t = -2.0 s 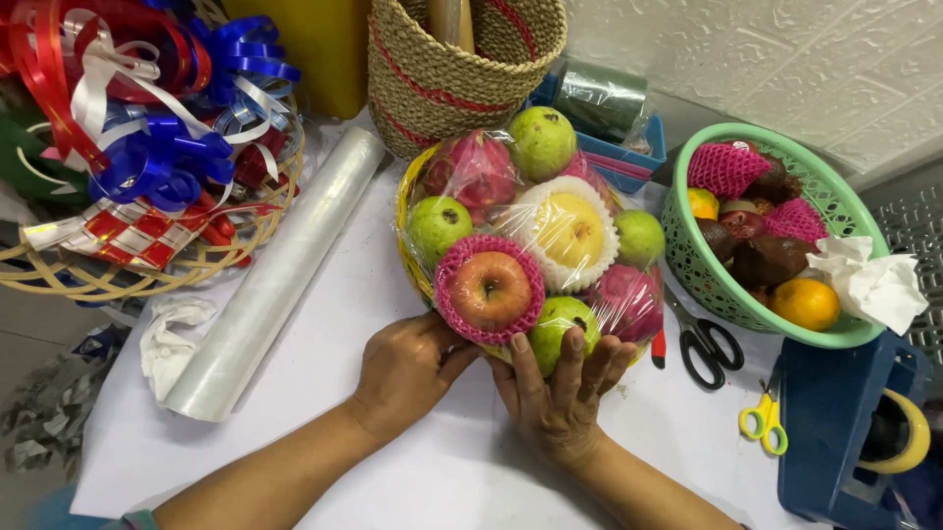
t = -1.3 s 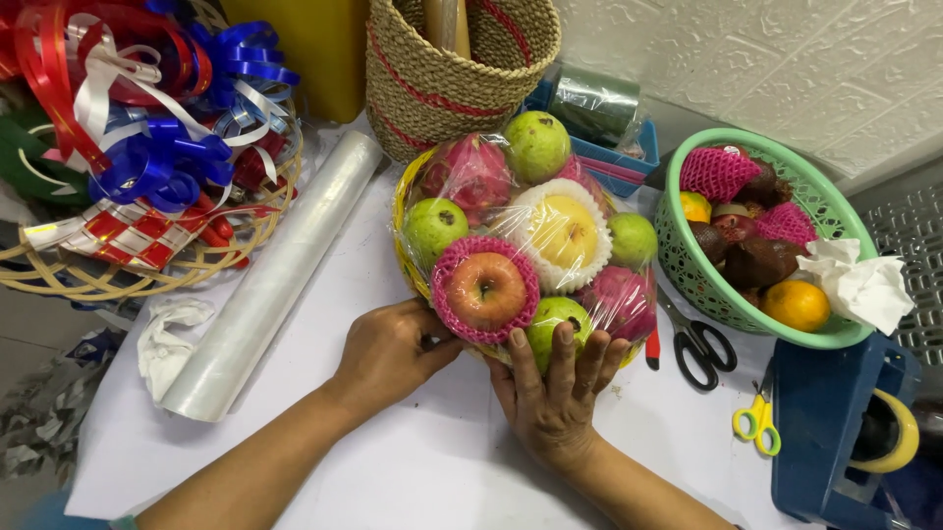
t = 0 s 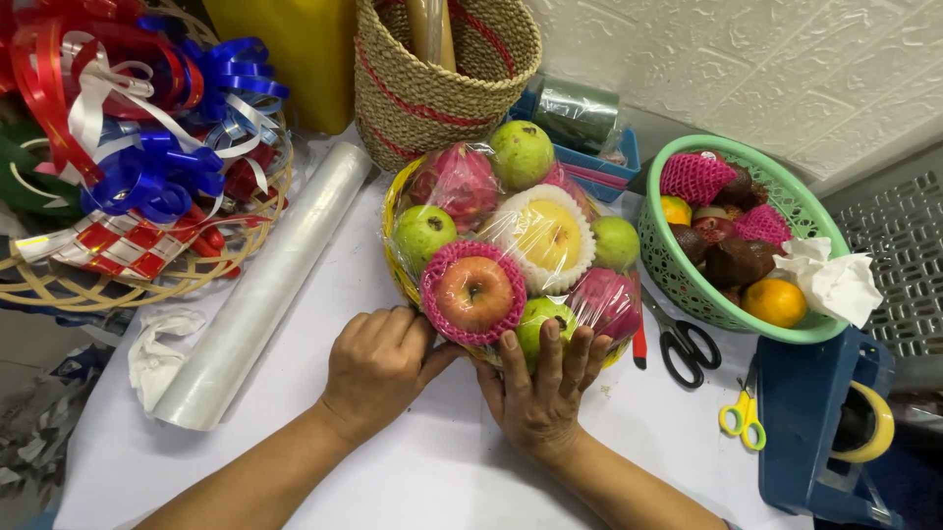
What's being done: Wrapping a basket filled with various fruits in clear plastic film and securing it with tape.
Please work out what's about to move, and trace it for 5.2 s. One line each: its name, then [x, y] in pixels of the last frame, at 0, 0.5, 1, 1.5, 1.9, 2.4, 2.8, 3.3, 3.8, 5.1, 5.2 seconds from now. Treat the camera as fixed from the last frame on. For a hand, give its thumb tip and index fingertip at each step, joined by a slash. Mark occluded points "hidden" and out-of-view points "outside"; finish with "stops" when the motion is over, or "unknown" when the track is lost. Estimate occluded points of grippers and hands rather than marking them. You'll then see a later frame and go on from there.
left hand: [469, 344]/[416, 344] [459, 345]/[400, 294] [461, 348]/[390, 254] [464, 348]/[399, 252] [465, 345]/[388, 245] [465, 346]/[391, 247] [463, 347]/[388, 247] [445, 341]/[362, 229] [452, 370]/[423, 358] [392, 323]/[398, 315] [385, 315]/[393, 303]
right hand: [471, 355]/[505, 337] [474, 360]/[522, 351] [472, 362]/[527, 356] [470, 359]/[524, 353] [471, 357]/[520, 350] [470, 357]/[513, 349] [473, 383]/[525, 360] [458, 376]/[500, 350] [452, 380]/[499, 346] [471, 403]/[491, 379] [472, 402]/[491, 378]

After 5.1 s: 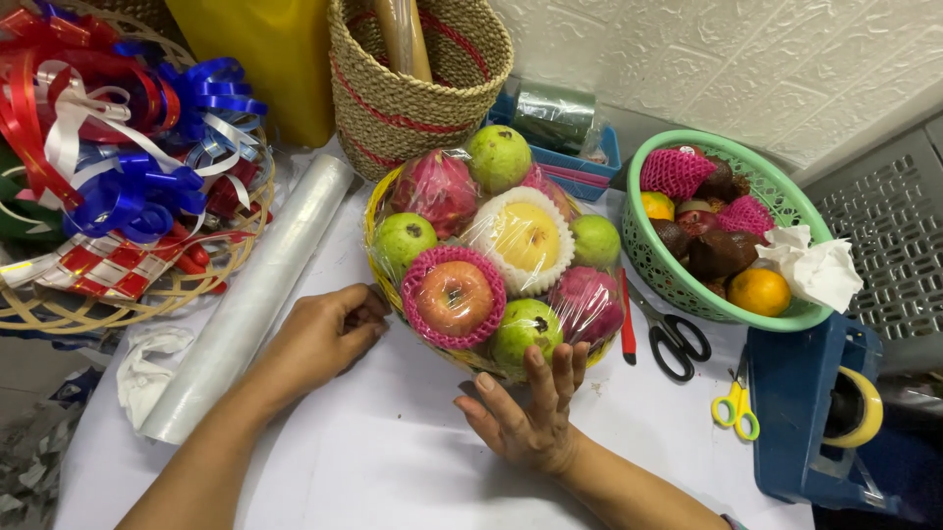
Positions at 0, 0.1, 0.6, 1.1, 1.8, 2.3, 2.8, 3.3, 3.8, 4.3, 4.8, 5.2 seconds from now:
left hand: [379, 330]/[384, 321] [371, 322]/[379, 310] [386, 327]/[389, 329] [455, 401]/[443, 420] [465, 439]/[472, 435] [482, 399]/[478, 383] [474, 376]/[468, 385] [461, 368]/[458, 371] stops
right hand: [458, 405]/[476, 380] [459, 404]/[475, 379] [472, 414]/[486, 396] [487, 427]/[470, 420] [481, 455]/[481, 453] [500, 429]/[505, 424] [493, 409]/[502, 409] [472, 379]/[483, 377] [467, 368]/[466, 364] [470, 368]/[467, 367] [468, 354]/[473, 353] [473, 372]/[471, 368]

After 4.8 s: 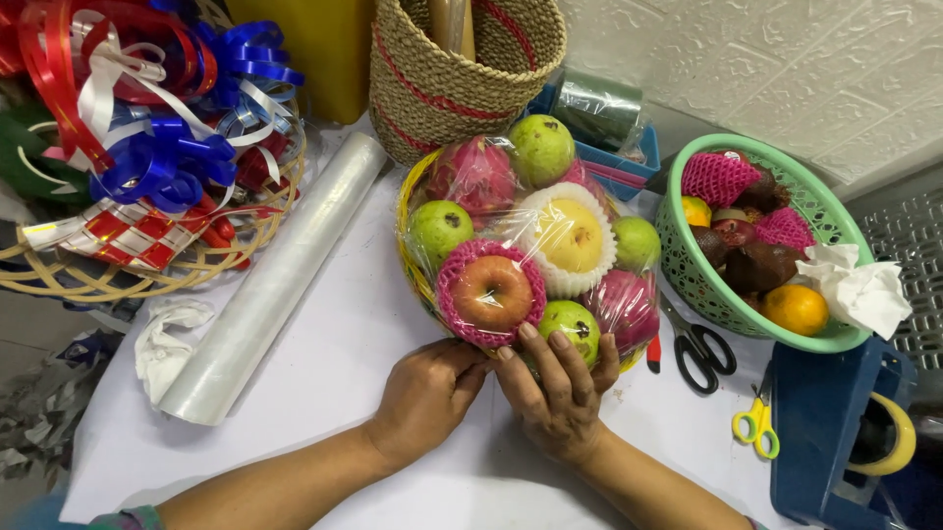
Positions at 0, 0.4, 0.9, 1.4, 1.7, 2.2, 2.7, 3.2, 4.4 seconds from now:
right hand: [497, 354]/[505, 355] [500, 372]/[501, 369] [500, 362]/[523, 347] [505, 360]/[514, 338] [502, 363]/[511, 334] [494, 360]/[506, 334] [492, 372]/[515, 352] [531, 418]/[527, 411] [515, 427]/[494, 406]

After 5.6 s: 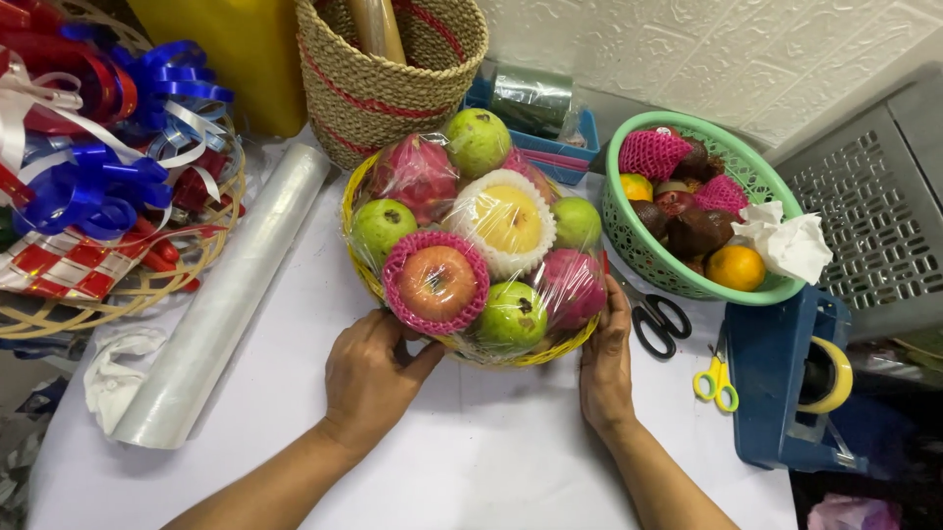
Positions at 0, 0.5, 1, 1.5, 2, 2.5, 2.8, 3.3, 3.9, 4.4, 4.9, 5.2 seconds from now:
strip of clear tape: hidden hidden hidden [826, 417] [846, 427] [847, 448] [844, 447] [845, 450] [846, 453] [846, 451] [844, 451] [785, 445]
right hand: [622, 328]/[607, 276] [609, 330]/[624, 278] [806, 406]/[816, 404] [846, 422]/[837, 430] [853, 436]/[848, 439] [860, 467]/[860, 476] [852, 466]/[845, 475] [845, 467]/[834, 483] [840, 463]/[836, 476] stops

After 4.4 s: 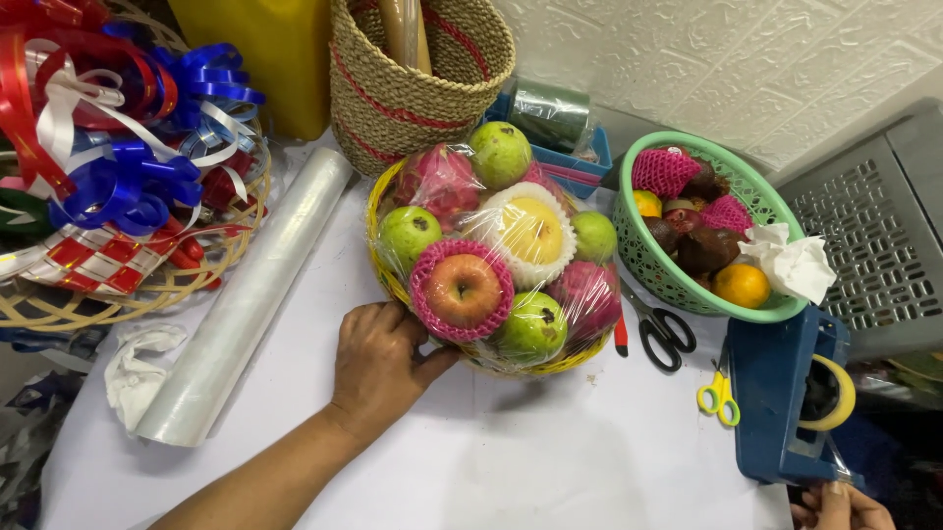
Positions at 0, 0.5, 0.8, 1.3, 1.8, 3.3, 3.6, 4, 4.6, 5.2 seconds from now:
strip of clear tape: [840, 465] [838, 465] [783, 458] [683, 445] [484, 384] [474, 370] [473, 371] hidden hidden hidden
left hand: [460, 352]/[420, 350] [460, 351]/[421, 347] [461, 352]/[422, 346] [459, 351]/[418, 347] [459, 350]/[416, 347] [467, 373]/[472, 363] [470, 368]/[472, 368] [454, 360]/[450, 367] [451, 355]/[446, 360] [428, 367]/[434, 366]
right hand: [835, 479]/[831, 487] [835, 478]/[832, 487] [829, 477]/[828, 487] [691, 454]/[694, 440] [519, 409]/[496, 393] [485, 408]/[468, 393] [482, 405]/[467, 396] [474, 407]/[466, 402] [475, 405]/[456, 390] [485, 401]/[456, 377]

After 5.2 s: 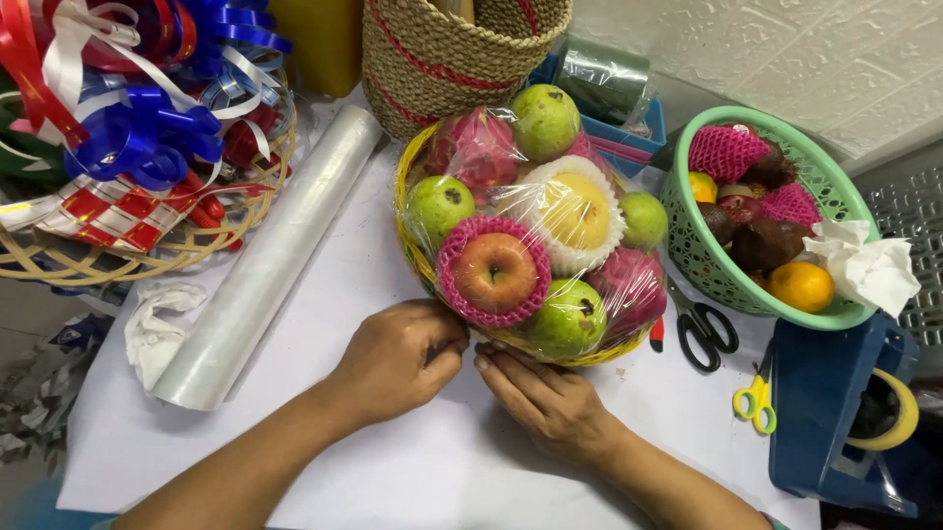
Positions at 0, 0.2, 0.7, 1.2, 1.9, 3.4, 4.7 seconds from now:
left hand: [455, 350]/[461, 349] [478, 371]/[485, 357] [500, 380]/[484, 359] [486, 347]/[474, 365] [468, 364]/[460, 359] [484, 377]/[497, 356] [484, 337]/[477, 346]
right hand: [512, 391]/[483, 363] [512, 391]/[489, 368] [521, 388]/[511, 366] [520, 379]/[514, 363] [514, 397]/[504, 377] [498, 401]/[475, 381] [501, 395]/[487, 378]

